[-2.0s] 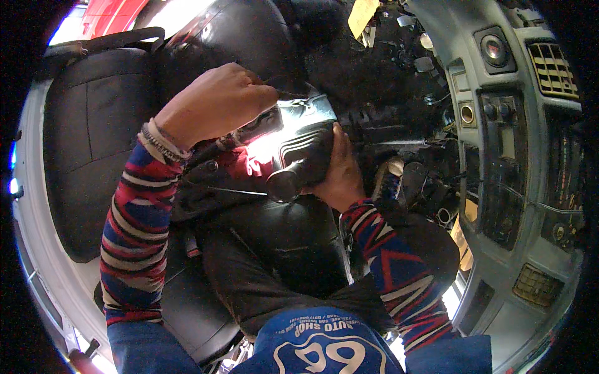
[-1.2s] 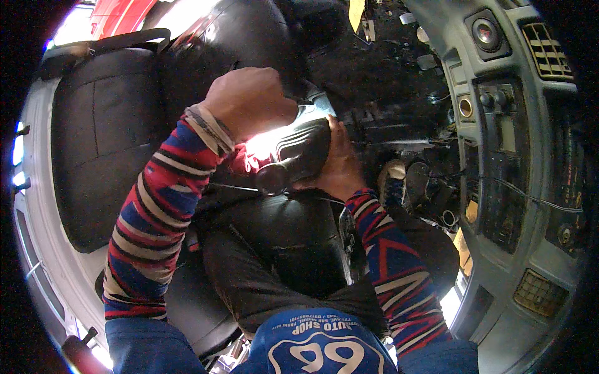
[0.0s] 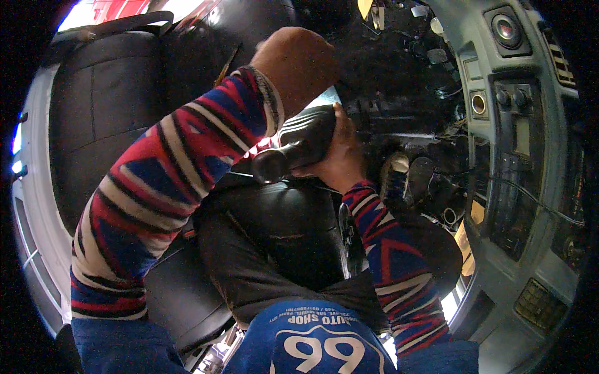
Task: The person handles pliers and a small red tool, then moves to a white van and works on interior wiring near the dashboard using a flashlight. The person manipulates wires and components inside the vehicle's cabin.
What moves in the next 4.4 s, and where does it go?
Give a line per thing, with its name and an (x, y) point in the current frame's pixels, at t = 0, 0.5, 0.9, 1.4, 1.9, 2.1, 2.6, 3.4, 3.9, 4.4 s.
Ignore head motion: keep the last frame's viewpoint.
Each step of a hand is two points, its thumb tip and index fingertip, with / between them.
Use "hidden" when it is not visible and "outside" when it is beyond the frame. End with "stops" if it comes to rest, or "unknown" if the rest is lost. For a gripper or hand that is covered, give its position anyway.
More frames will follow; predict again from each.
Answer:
metal locking pliers: hidden (306, 86) (312, 90) (320, 96) (317, 87) (309, 76) (324, 83) (325, 88) (326, 86) (305, 88)
left hand: (307, 71)/(309, 69) (284, 68)/(284, 67) (293, 92)/(291, 91) (293, 97)/(284, 95) (291, 69)/(280, 67) (291, 55)/(282, 53) (297, 79)/(281, 87) (305, 90)/(313, 88) (304, 85)/(310, 78) (294, 87)/(290, 84)
right hand: (299, 171)/(342, 105) (302, 172)/(345, 106) (299, 172)/(343, 105) (306, 173)/(350, 107) (340, 134)/(342, 100) (326, 94)/(324, 85) (311, 99)/(317, 89) (322, 94)/(320, 87) (318, 96)/(322, 88) (313, 98)/(316, 88)

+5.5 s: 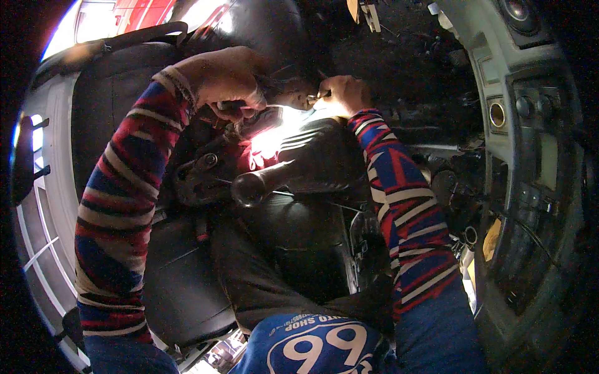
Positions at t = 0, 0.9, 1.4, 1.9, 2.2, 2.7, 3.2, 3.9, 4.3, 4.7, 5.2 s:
metal locking pliers: (295, 99) (311, 97) (302, 104) (306, 97) (301, 98) (297, 96) (284, 102) (276, 95) (270, 91) hidden hidden
left hand: (265, 110)/(267, 102) (305, 102)/(291, 98) (276, 97)/(275, 92) (274, 109)/(258, 111) (270, 106)/(288, 94) (268, 97)/(264, 95) (261, 110)/(248, 119) (236, 96)/(225, 83) (247, 120)/(248, 88) (265, 96)/(246, 77) (250, 95)/(246, 79)
right hand: (313, 105)/(322, 95) (320, 107)/(329, 97) (322, 109)/(310, 90) (311, 103)/(317, 97) (313, 105)/(317, 98) (314, 103)/(319, 93) (314, 101)/(316, 96) (261, 110)/(251, 86) (277, 118)/(286, 104) (300, 129)/(304, 92) (288, 110)/(283, 95)

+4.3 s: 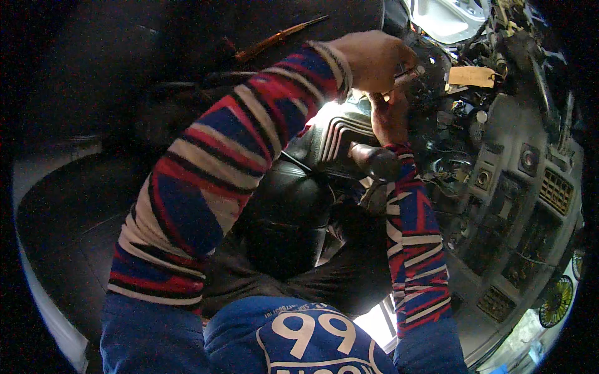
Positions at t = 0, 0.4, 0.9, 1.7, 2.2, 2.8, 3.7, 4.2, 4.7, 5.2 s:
metal locking pliers: (404, 78) hidden hidden (372, 89) hidden hidden hidden (410, 72) (399, 84) (389, 73)
corded handheld work light: (283, 75) (283, 75) (283, 75) (283, 75) (283, 75) (283, 75) (283, 75) (283, 75) (310, 83) (354, 32)
left hand: (398, 90)/(412, 68) (431, 91)/(415, 59) (429, 83)/(429, 68) (395, 58)/(388, 62) (421, 51)/(416, 47) (426, 72)/(412, 57) (425, 86)/(415, 46) (408, 94)/(413, 82) (274, 87)/(278, 75) (334, 44)/(332, 24)
right hand: (365, 91)/(373, 84) (353, 107)/(375, 81) (361, 87)/(366, 72) (348, 93)/(349, 88) (364, 88)/(368, 89) (366, 101)/(370, 88) (355, 104)/(364, 80) (353, 98)/(366, 85) (361, 95)/(374, 89) (359, 95)/(370, 83)

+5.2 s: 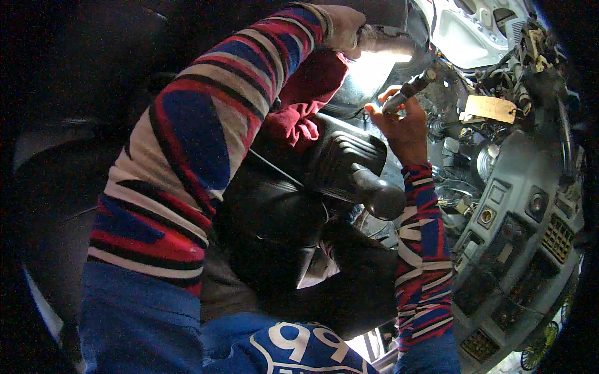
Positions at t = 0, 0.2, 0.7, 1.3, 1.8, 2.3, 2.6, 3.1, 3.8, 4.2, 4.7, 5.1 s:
metal locking pliers: (408, 92) (414, 95) (413, 90) (410, 94) (403, 76) (405, 76) (419, 83) (418, 88) (421, 90) (407, 91) (412, 85) (427, 92)
corded handheld work light: (376, 42) (369, 52) (360, 62) (361, 69) (372, 33) (327, 48) (340, 42) (445, 9) (490, 45) (508, 50) (511, 55) (493, 39)
left hand: (353, 52)/(354, 30) (341, 63)/(341, 41) (300, 26)/(292, 9) (251, 148)/(265, 155) (95, 39)/(112, 41) (255, 49)/(260, 19) (301, 44)/(301, 25) outside (513, 17)/(520, 17) unknown
right hand: (372, 111)/(386, 99) (371, 112)/(387, 98) (373, 108)/(389, 96) (376, 110)/(391, 97) (366, 96)/(383, 77) (372, 91)/(384, 83) (388, 97)/(400, 87) (404, 98)/(411, 84) (405, 107)/(413, 90) (388, 103)/(401, 89) (393, 99)/(406, 86) (415, 105)/(424, 77)

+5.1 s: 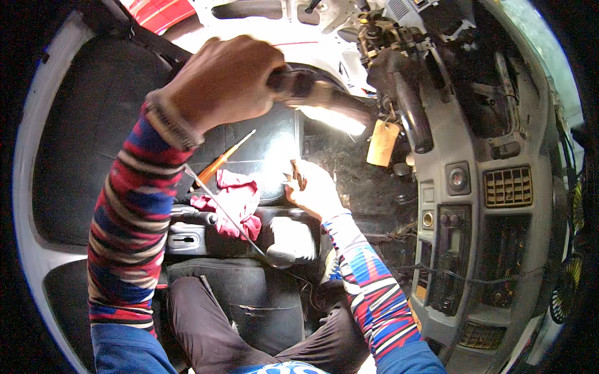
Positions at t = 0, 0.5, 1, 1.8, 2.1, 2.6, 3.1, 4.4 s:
corded handheld work light: (320, 98) (320, 13) (370, 7) (270, 62) (280, 124) (292, 118) (292, 131) (320, 113)
left hand: (264, 86)/(268, 72) outside outside (199, 79)/(212, 39) (246, 131)/(247, 111) (255, 135)/(256, 114) (249, 131)/(249, 110) (315, 85)/(311, 83)
right hand: (290, 190)/(292, 165) (291, 184)/(298, 170) (303, 189)/(306, 172) (295, 188)/(301, 174) (291, 191)/(294, 174) (289, 186)/(297, 169) (287, 189)/(294, 166) (289, 178)/(295, 158)

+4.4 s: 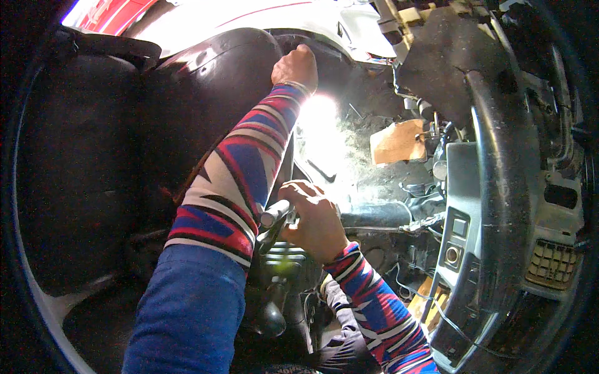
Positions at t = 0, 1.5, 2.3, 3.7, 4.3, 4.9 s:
metal locking pliers: (276, 217) (291, 206) (293, 219) (303, 208) (299, 209) hidden
corded handheld work light: (316, 105) (318, 81) (234, 176) (248, 169) (228, 199) (234, 213)
left hand: (305, 65)/(300, 61) (279, 73)/(279, 58) (177, 205)/(169, 191) (227, 185)/(221, 155) (229, 216)/(217, 167) (313, 220)/(293, 227)
right hand: (278, 225)/(283, 196) (282, 215)/(284, 195) (266, 238)/(272, 223) (276, 237)/(279, 221) (275, 241)/(277, 222) (304, 216)/(294, 201)

